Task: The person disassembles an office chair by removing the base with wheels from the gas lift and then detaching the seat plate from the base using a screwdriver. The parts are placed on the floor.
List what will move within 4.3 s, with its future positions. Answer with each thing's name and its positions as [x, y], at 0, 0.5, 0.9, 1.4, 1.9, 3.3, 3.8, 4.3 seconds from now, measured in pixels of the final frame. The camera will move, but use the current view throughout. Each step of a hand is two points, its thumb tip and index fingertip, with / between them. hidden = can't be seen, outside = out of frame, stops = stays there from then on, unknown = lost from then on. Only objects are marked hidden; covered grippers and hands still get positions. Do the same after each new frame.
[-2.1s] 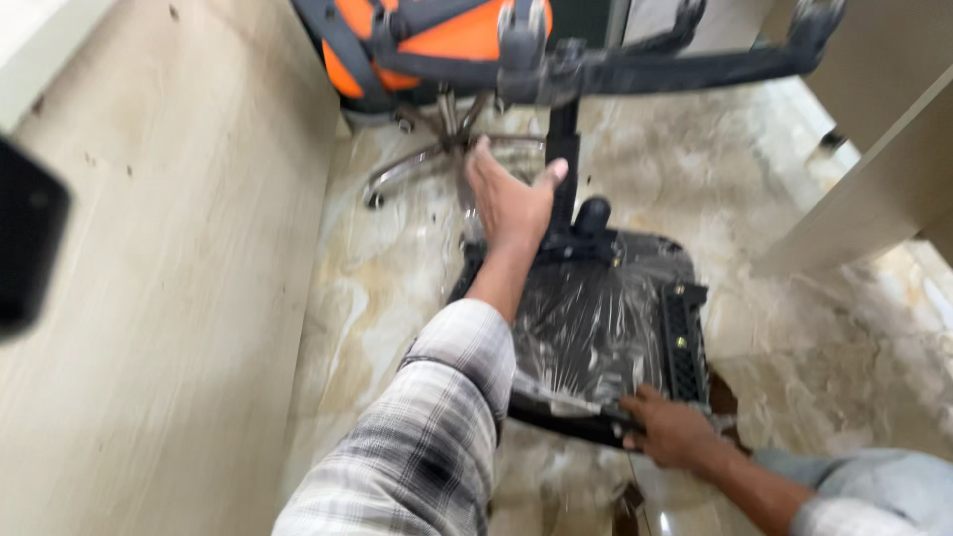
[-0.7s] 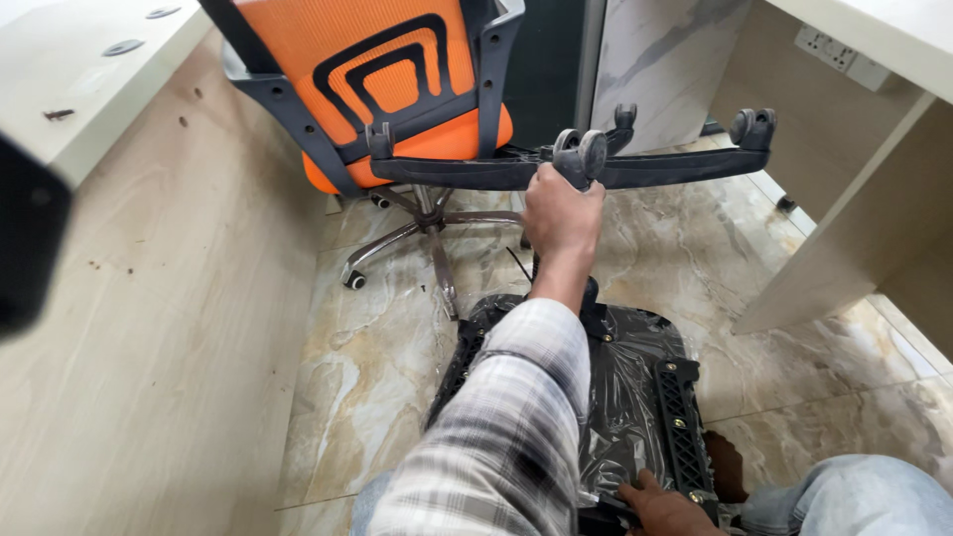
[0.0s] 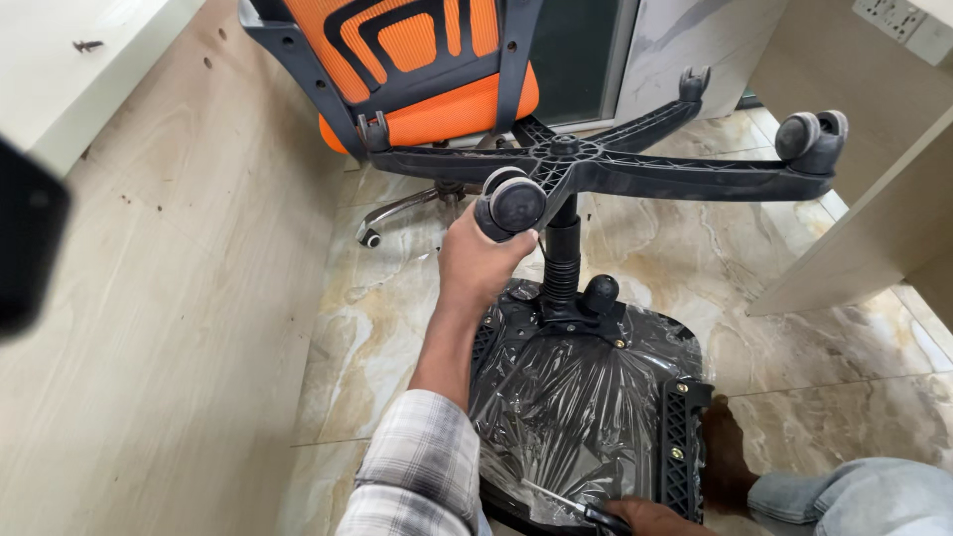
black office chair assembly with wheeled star base and plastic-wrapped seat: [561, 246] [543, 258] [532, 247] [530, 242] [521, 260] [498, 339] [482, 331] [492, 324]
black-handled screwdriver: [588, 512] [834, 199] [762, 191] [706, 132] [654, 194] [708, 217] [591, 270] [749, 121]
orange mesh office chair with chrome base: [435, 97] [435, 97] [435, 97] [458, 91] [498, 88] [478, 85] [472, 130] [493, 127]
left hand: [532, 238]/[515, 211] [440, 249]/[435, 215] [393, 225]/[373, 201] [372, 212]/[350, 190] [352, 207]/[323, 190] [323, 323]/[257, 323] [311, 266]/[254, 268] [481, 289]/[505, 303]
right hand: [618, 529]/[601, 507] [777, 224]/[774, 211] [745, 198]/[713, 192] [695, 148]/[660, 139] [620, 232]/[612, 202] [676, 261]/[651, 264] [543, 297]/[531, 293] [738, 155]/[755, 145]

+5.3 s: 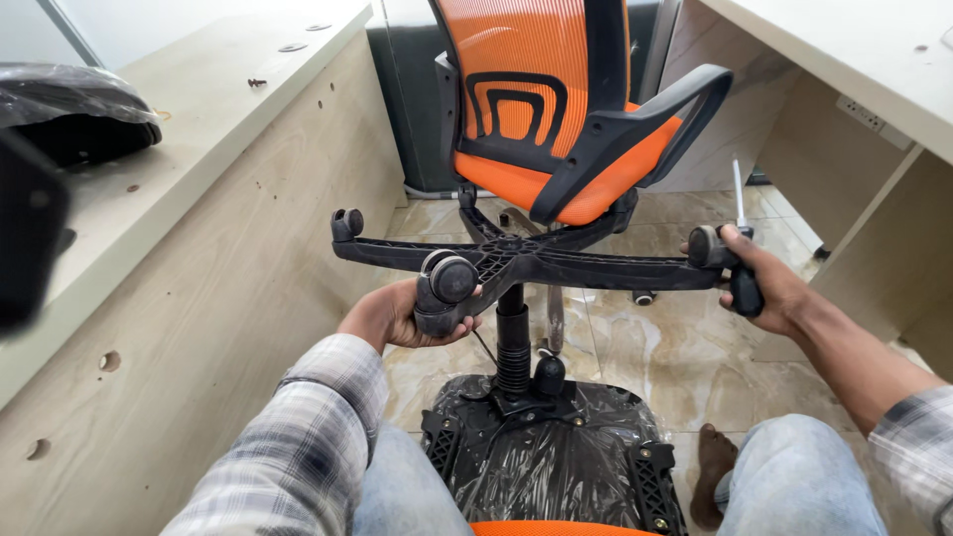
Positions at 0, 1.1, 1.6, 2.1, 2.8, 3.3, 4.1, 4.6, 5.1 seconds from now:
black office chair assembly with wheeled star base and plastic-wrapped seat: [512, 320] [496, 332] [498, 351] [506, 350] [511, 335] [503, 330] [544, 296] [531, 315] [526, 310]
black-handled screwdriver: [742, 235] [743, 261] [745, 253] [671, 351] [660, 344] [561, 281] [637, 286] [600, 324] [645, 363]
orange mesh office chair with chrome base: [558, 161] [561, 174] [575, 159] [551, 157] [549, 147] [530, 144] stops
left hand: [469, 284]/[475, 302] [366, 287]/[393, 287] [437, 318]/[415, 315] [350, 296]/[325, 297] [353, 291]/[335, 285] [350, 302]/[332, 301] [407, 229]/[384, 221] [361, 305]/[341, 293] [365, 287]/[346, 287]
right hand: [730, 231]/[704, 243] [700, 265]/[709, 274] [703, 255]/[707, 260] [620, 386]/[641, 369] [667, 369]/[618, 370] [554, 281]/[552, 308] [629, 293]/[610, 319] [588, 339]/[588, 357] [609, 391]/[668, 358]

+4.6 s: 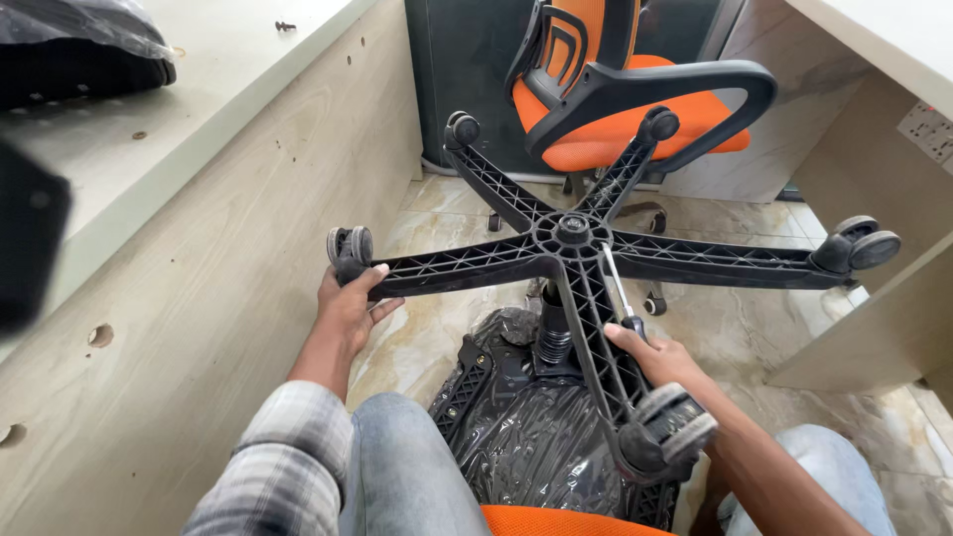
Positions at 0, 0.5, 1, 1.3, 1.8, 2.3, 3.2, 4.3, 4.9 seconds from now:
black office chair assembly with wheeled star base and plastic-wrapped seat: [558, 301] [547, 295] [548, 294] [552, 296] [529, 313] [552, 303] [576, 284] [552, 300] [545, 308]
black-handled screwdriver: [630, 317] [687, 362] [713, 305] [773, 301] [656, 441] [602, 446] [762, 392] [752, 364] [833, 326]
orange mesh office chair with chrome base: [622, 116] [622, 116] [595, 134] [600, 134] [608, 133] [584, 126] [583, 122] [548, 136] [504, 161]
left hand: [381, 272]/[360, 258] [385, 255]/[363, 253] [396, 247]/[379, 249] [423, 272]/[388, 280] [338, 311]/[310, 299] [372, 236]/[348, 225] [439, 222]/[404, 220] [409, 278]/[371, 274] [470, 347]/[414, 355]
right hand: [618, 331]/[611, 349] [651, 387]/[705, 358] [657, 332]/[680, 323] [713, 324]/[734, 324] [617, 504]/[622, 432] [557, 485]/[581, 430] [730, 403]/[730, 385] [706, 375]/[732, 365] [772, 333]/[802, 329]

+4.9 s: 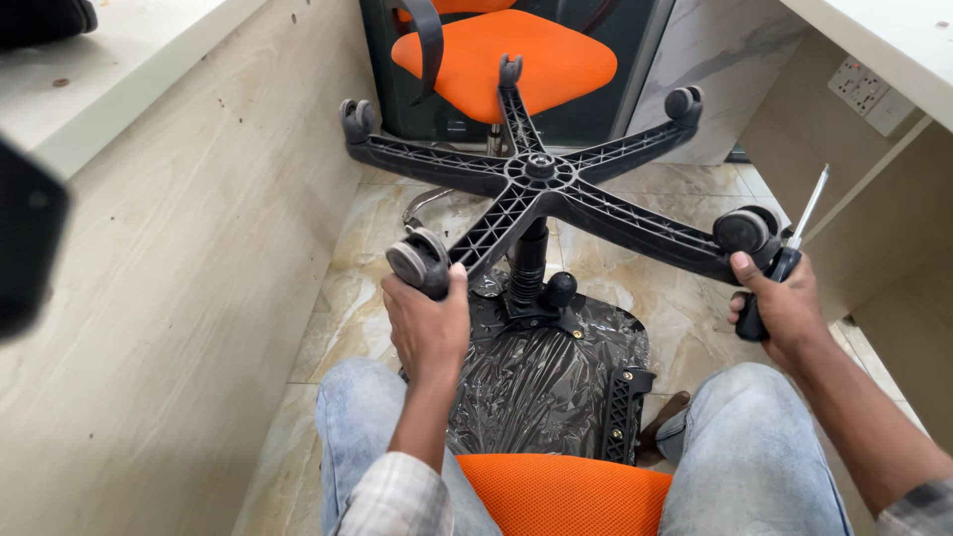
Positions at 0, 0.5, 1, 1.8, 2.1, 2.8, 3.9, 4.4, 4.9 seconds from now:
black office chair assembly with wheeled star base and plastic-wrapped seat: [530, 243] [526, 257] [519, 256] [533, 252] [524, 257] [530, 242] [528, 297] [525, 269] [587, 290]
black-handled screwdriver: [791, 250] [760, 303] [591, 367] [651, 361] [609, 311] [656, 320] [652, 314] [657, 313] [736, 367]
left hand: [461, 269]/[407, 280] [392, 288]/[362, 299] [528, 304]/[563, 310] [511, 338]/[517, 339] [514, 339]/[511, 336] [462, 328]/[460, 321] [487, 421]/[451, 465] [479, 426]/[436, 461] [495, 376]/[446, 379]
right hand: [737, 258]/[764, 256] [689, 323]/[735, 311] [561, 407]/[579, 357] [642, 380]/[652, 391] [592, 320]/[601, 329] [634, 330]/[633, 333] [635, 317]/[641, 321] [639, 315]/[644, 322] [710, 356]/[713, 365]

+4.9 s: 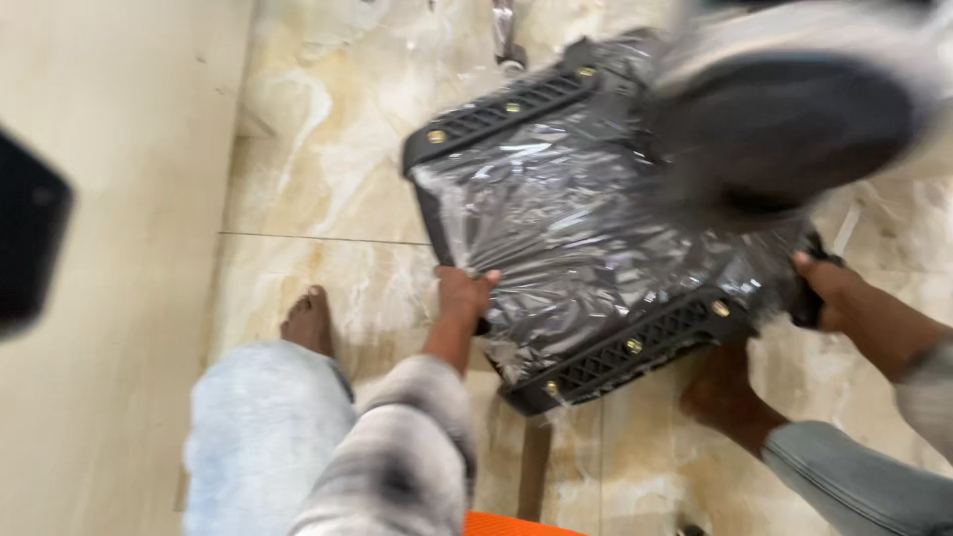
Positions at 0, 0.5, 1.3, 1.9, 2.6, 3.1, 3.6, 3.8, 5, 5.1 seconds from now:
black office chair assembly with wheeled star base and plastic-wrapped seat: [655, 179] [697, 127] [679, 75] [698, 97] [855, 75] [903, 103] [729, 216] [728, 219] [856, 405] [899, 417]
black-handled screwdriver: [826, 265] [733, 333] [697, 262] [664, 336] [904, 227] [925, 229] [907, 230] [892, 265] [739, 378] [733, 394]
left hand: [498, 272]/[434, 270] [465, 193]/[416, 166] [447, 242]/[414, 269] [421, 196]/[410, 211] outside [468, 11]/[553, 25] [322, 189]/[404, 171] [311, 131]/[397, 125] [825, 272]/[760, 280] [805, 288]/[741, 273]
right hand: [794, 247]/[792, 257] [711, 321]/[709, 337] [672, 267]/[672, 276] [648, 341]/[646, 342] outside/[944, 152] outside/[881, 163] outside/[811, 240] [888, 264]/[775, 297] [706, 369]/[631, 358] [700, 378]/[636, 372]

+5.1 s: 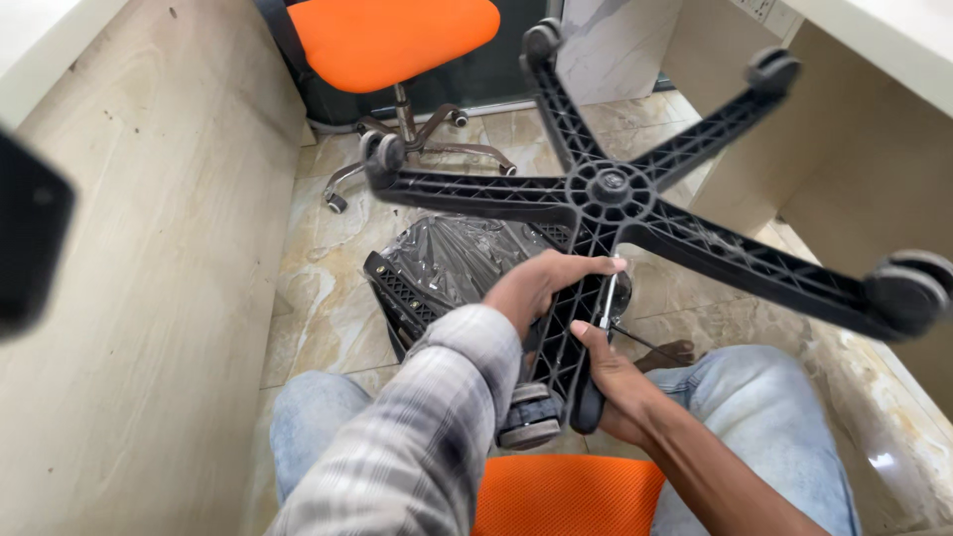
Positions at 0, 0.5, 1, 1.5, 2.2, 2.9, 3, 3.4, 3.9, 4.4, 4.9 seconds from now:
black office chair assembly with wheeled star base and plastic-wrapped seat: [596, 246] [590, 240] [542, 256] [599, 243] [574, 259] [574, 277] [577, 276] [587, 276] [587, 263] [583, 263] [593, 276]
black-handled screwdriver: [603, 331] [682, 346] [680, 259] [659, 292] hidden hidden hidden [690, 247] [793, 283] [755, 310] [816, 322]
left hand: [618, 267]/[597, 282] [613, 252]/[573, 262] [613, 255]/[570, 282] [576, 190]/[568, 139] [491, 239]/[482, 198] [559, 327]/[507, 297] [561, 330]/[513, 300] [568, 319]/[513, 272] [568, 309]/[514, 255] [513, 247]/[510, 286] [588, 279]/[591, 260]
right hand: [576, 321]/[552, 348] [643, 348]/[625, 342] [647, 251]/[630, 264] [635, 279]/[637, 293] [601, 241]/[568, 249] [597, 264]/[586, 267] [607, 273]/[599, 274] [683, 259]/[688, 265] [765, 290]/[744, 320] [710, 339]/[728, 341] [787, 358]/[788, 342]

